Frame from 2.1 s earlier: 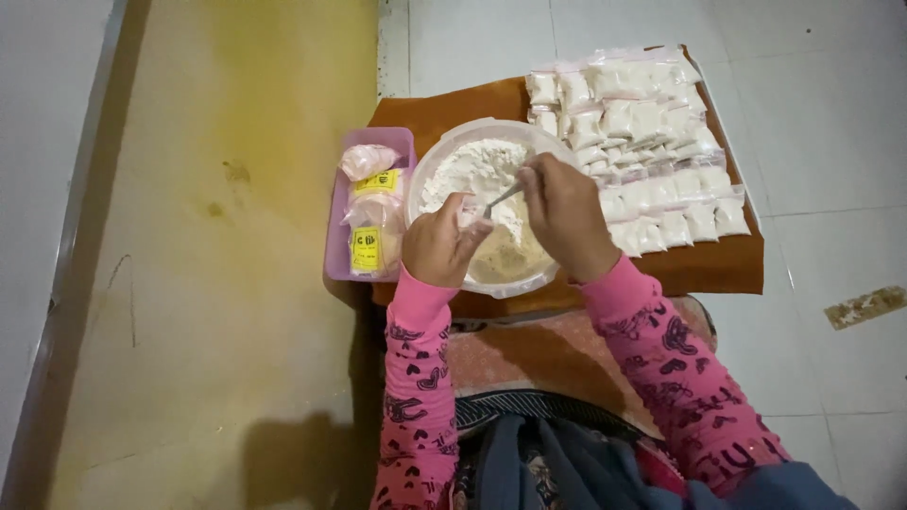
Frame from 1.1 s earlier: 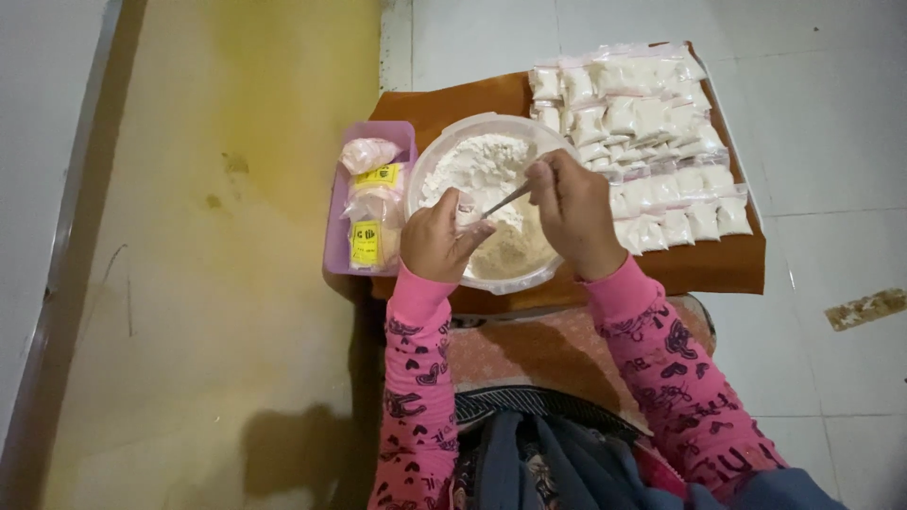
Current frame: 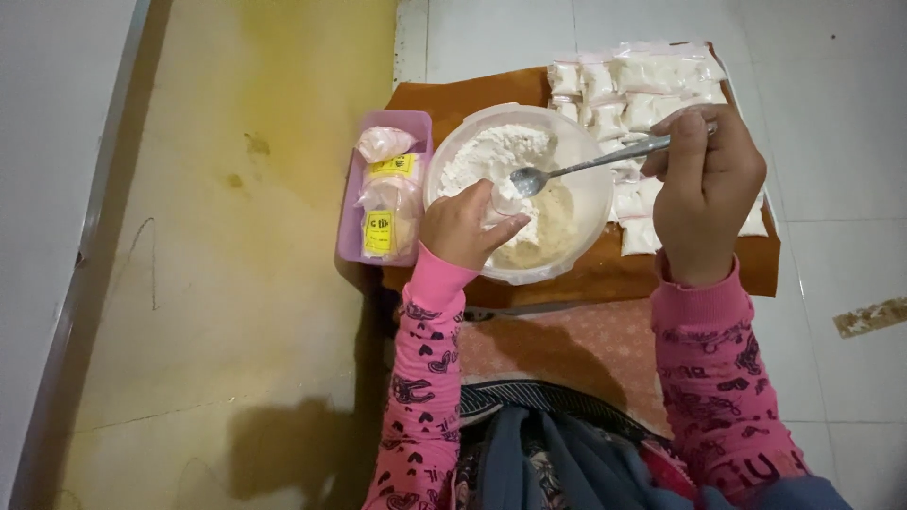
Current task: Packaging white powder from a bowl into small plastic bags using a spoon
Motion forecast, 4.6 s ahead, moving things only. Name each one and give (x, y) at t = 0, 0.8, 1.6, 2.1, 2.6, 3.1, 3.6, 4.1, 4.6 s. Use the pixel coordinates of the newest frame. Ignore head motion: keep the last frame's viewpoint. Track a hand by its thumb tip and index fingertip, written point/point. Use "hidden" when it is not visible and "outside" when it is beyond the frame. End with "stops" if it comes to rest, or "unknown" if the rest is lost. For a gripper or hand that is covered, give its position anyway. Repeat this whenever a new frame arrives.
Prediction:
metal spoon: (595, 162) (581, 188) (534, 199) (531, 205) (527, 213) (529, 204) (529, 207) (531, 201) (541, 182)
small clear zip bag: (502, 205) (494, 202) (505, 201) (503, 204) (494, 193) (472, 183) (467, 190) (471, 189) (481, 192)
left hand: (522, 215)/(487, 209) (509, 206)/(496, 203) (527, 217)/(486, 206) (527, 216)/(485, 214) (508, 199)/(491, 180) (503, 194)/(458, 158) (496, 195)/(469, 181) (501, 197)/(467, 174) (508, 198)/(475, 177)
right hand: (688, 116)/(664, 131) (668, 202)/(640, 206) (545, 165)/(551, 175) (545, 175)/(551, 181) (545, 170)/(550, 180) (565, 166)/(559, 172) (552, 166)/(553, 172) (567, 163)/(561, 172) (592, 150)/(578, 156)

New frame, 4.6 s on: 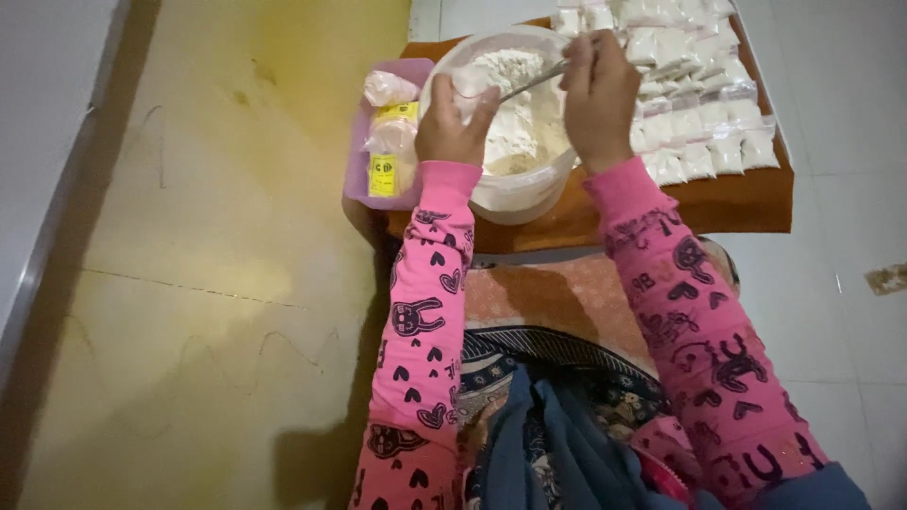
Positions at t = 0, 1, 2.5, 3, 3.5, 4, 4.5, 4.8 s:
metal spoon: (530, 84) (517, 79) (524, 107) (516, 121) (558, 68) (592, 45) (538, 91) (583, 54)
small clear zip bag: (469, 92) (483, 107) (486, 94) (487, 94) (483, 98) (497, 110) (494, 110) (486, 101)
left hand: (494, 89)/(464, 84) (515, 102)/(482, 93) (509, 97)/(480, 103) (516, 105)/(478, 102) (512, 99)/(475, 105) (519, 113)/(483, 111) (518, 110)/(486, 106) (503, 98)/(484, 109)
right hand: (579, 40)/(566, 52) (548, 50)/(542, 52) (543, 70)/(546, 75) (534, 74)/(536, 85) (621, 24)/(600, 34) outside/(669, 1) (560, 75)/(563, 83) (620, 17)/(619, 25)

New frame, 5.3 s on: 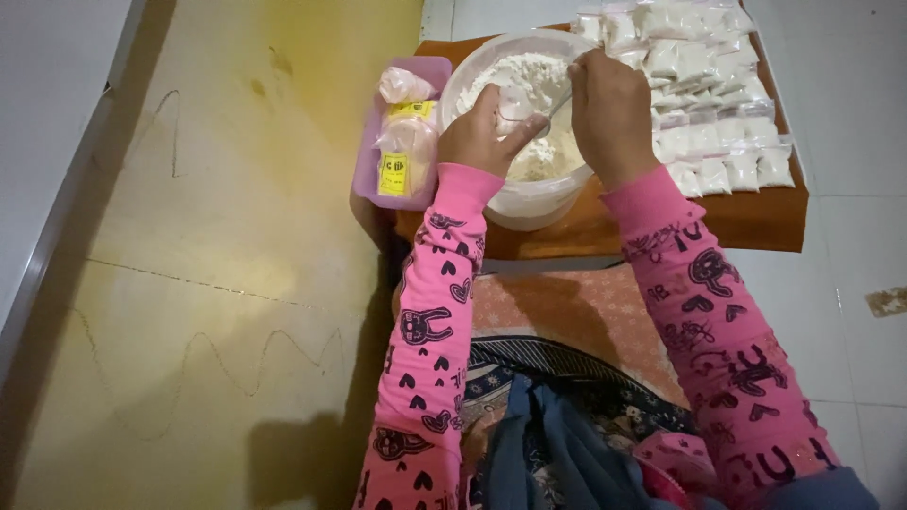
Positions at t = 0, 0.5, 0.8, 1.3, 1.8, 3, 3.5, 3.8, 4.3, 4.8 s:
metal spoon: (558, 105) (562, 102) (563, 100) (563, 100) (559, 100) (602, 54) (592, 71) (562, 89) (579, 92) (567, 111)
right hand: (575, 67)/(578, 74) (590, 58)/(587, 78) (592, 60)/(588, 75) (591, 59)/(586, 74) (587, 54)/(586, 65) outside/(670, 13) outside/(650, 14) (606, 49)/(598, 66) (597, 53)/(590, 67) (577, 54)/(582, 44)

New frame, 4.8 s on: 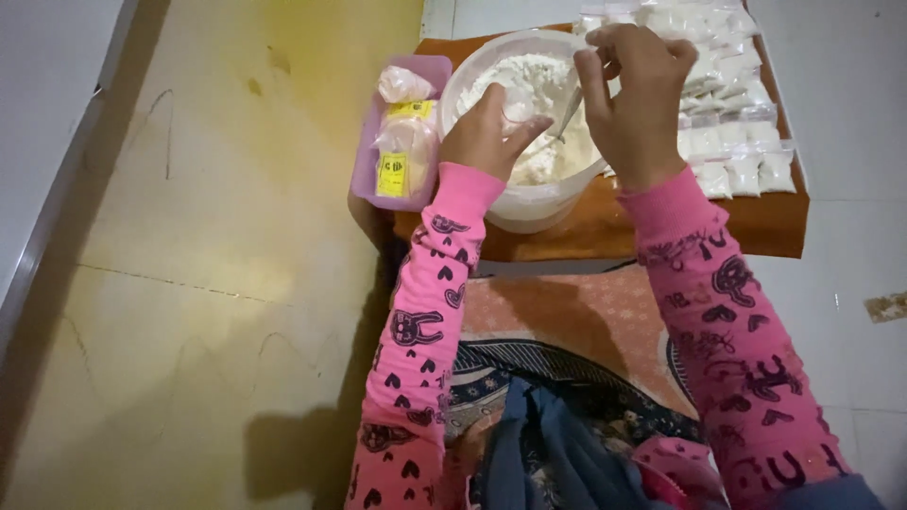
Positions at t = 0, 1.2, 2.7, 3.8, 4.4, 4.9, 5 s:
small clear zip bag: (519, 115) (502, 93) (524, 109) (520, 107) (527, 100) stops
left hand: (548, 120)/(504, 114) (504, 92)/(490, 61) (505, 97)/(501, 74) (513, 110)/(515, 69) (516, 104)/(511, 64) (517, 106)/(512, 78) (519, 104)/(513, 76)
right hand: (582, 52)/(587, 42) (554, 95)/(549, 97) (548, 104)/(550, 80) (537, 107)/(541, 78) (548, 105)/(548, 78) (543, 107)/(541, 84) (542, 106)/(544, 84)

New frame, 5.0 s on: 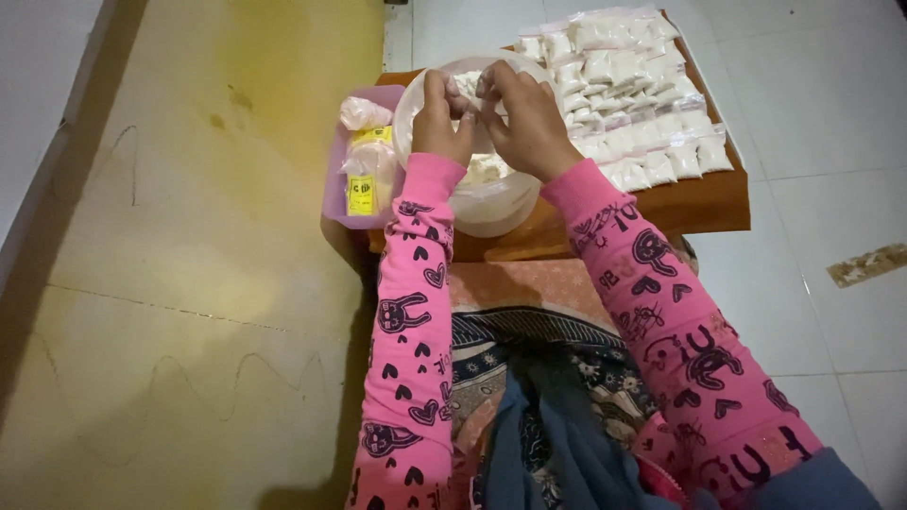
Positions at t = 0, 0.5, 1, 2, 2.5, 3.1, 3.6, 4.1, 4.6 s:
left hand: (467, 116)/(456, 91) (455, 111)/(436, 83) (464, 110)/(447, 82) (466, 118)/(453, 81) (469, 118)/(457, 80) (468, 113)/(455, 82) (468, 113)/(453, 79) (472, 118)/(461, 78) (467, 109)/(452, 78)
right hand: (487, 114)/(483, 94) (493, 105)/(487, 85) (497, 105)/(492, 82) (497, 100)/(499, 78) (494, 107)/(495, 83) (488, 108)/(489, 86) (493, 109)/(493, 85) (489, 112)/(492, 93) (486, 113)/(488, 92)

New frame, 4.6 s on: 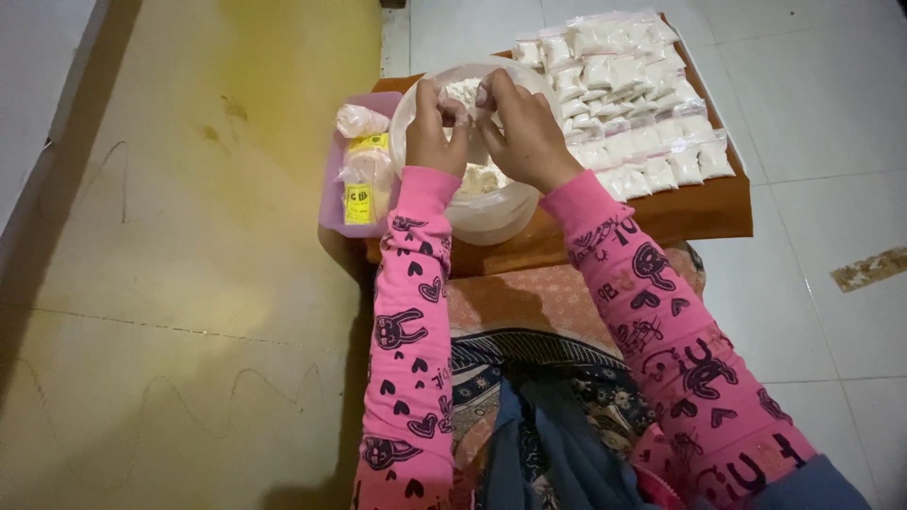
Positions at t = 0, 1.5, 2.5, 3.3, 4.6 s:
right hand: (482, 123)/(483, 102) (495, 109)/(493, 93) (490, 115)/(488, 90) stops

